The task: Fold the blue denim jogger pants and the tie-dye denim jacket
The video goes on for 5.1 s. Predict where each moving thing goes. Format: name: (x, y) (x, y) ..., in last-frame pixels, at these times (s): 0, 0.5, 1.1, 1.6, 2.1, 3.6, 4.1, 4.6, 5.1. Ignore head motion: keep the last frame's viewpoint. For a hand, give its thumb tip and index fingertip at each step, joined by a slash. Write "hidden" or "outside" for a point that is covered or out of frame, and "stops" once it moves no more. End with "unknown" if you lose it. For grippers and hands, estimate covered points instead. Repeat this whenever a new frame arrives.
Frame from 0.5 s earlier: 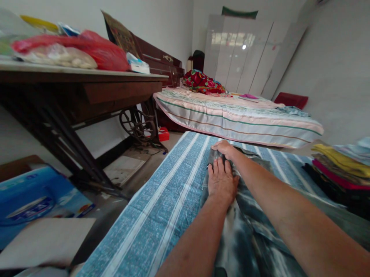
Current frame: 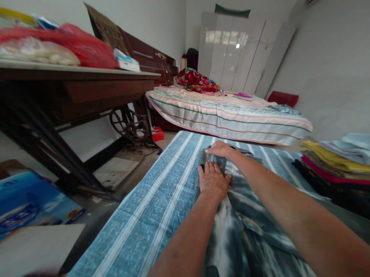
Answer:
gray-green tie-dye denim jacket: (246, 215) (243, 216) (241, 212) (236, 208) (232, 205) (236, 207) (235, 207) (232, 209) (231, 209)
left hand: (229, 174)/(216, 164) (229, 173)/(217, 165) (228, 172)/(218, 164) (227, 172)/(218, 163) (227, 164)/(224, 163) (231, 157)/(228, 152) (231, 156)/(230, 156) (238, 169)/(228, 161) (240, 171)/(234, 165)
right hand: (208, 152)/(210, 151) (213, 154)/(219, 154) (219, 156)/(224, 156) (238, 157)/(237, 154) (300, 193)/(297, 184) (357, 206)/(369, 214) outside outside unknown

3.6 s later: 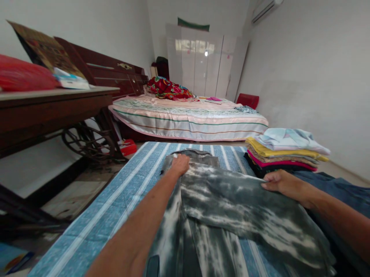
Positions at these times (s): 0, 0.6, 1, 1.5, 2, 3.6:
gray-green tie-dye denim jacket: (202, 208) (201, 209) (200, 212) (200, 213) (200, 218) (199, 225)
left hand: (191, 163)/(189, 159) (189, 163)/(190, 163) (195, 173)/(189, 167) (197, 175)/(194, 170) (197, 175)/(194, 169) (200, 184)/(196, 178)
right hand: (260, 187)/(270, 190) (276, 207)/(270, 207) (283, 203)/(290, 204) unknown

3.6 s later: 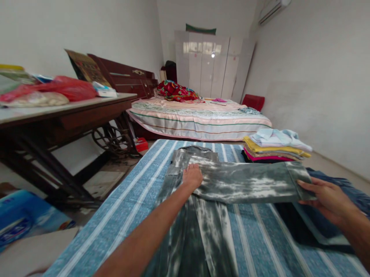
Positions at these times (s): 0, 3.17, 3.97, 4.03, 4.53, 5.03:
gray-green tie-dye denim jacket: (198, 199) (194, 213) (193, 220) (191, 222) (191, 234) (192, 224)
left hand: (200, 172)/(198, 168) (197, 163)/(200, 157) (182, 220)/(187, 207) (174, 232)/(181, 217) outside unknown
right hand: (294, 185)/(296, 179) (181, 224)/(190, 197) (189, 224)/(197, 197) (190, 223)/(197, 196) (196, 217)/(202, 198) (195, 206)/(199, 194)

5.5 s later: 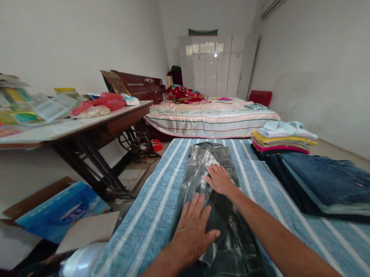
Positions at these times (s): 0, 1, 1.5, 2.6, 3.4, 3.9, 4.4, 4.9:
gray-green tie-dye denim jacket: (210, 194) (208, 188) (210, 193) (217, 200) (216, 201) stops
left hand: (215, 235)/(210, 211) (212, 237)/(209, 210) (216, 234)/(210, 208) outside/(211, 254) outside/(212, 257) outside/(211, 253) outside/(212, 252) outside/(210, 250)
right hand: (204, 177)/(207, 167) (201, 164)/(205, 158) (209, 181)/(212, 171) outside/(227, 270) outside/(225, 267) (250, 273)/(228, 260) outside/(229, 263) outside/(222, 260)

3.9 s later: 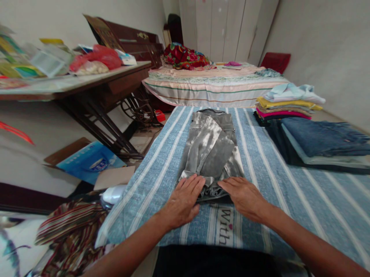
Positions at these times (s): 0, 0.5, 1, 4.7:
gray-green tie-dye denim jacket: (212, 151) (212, 151) (211, 152) (219, 153)
left hand: (194, 205)/(205, 182) (192, 202)/(205, 181) (186, 200)/(204, 180) unknown
right hand: (232, 192)/(217, 186) (230, 200)/(218, 188) (228, 202)/(213, 186) (217, 201)/(218, 182)

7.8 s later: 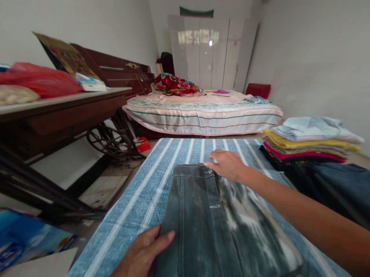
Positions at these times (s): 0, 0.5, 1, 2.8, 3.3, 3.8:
gray-green tie-dye denim jacket: (213, 223) (207, 219) (208, 220) (226, 219) (245, 276) outside
left hand: (175, 223)/(179, 224) (184, 189)/(183, 191) (180, 188)/(174, 179) (214, 185)/(205, 177) (206, 228)/(199, 216) outside
right hand: (204, 164)/(209, 164) (209, 212)/(214, 184) (212, 219)/(216, 194) (255, 201)/(243, 193) unknown

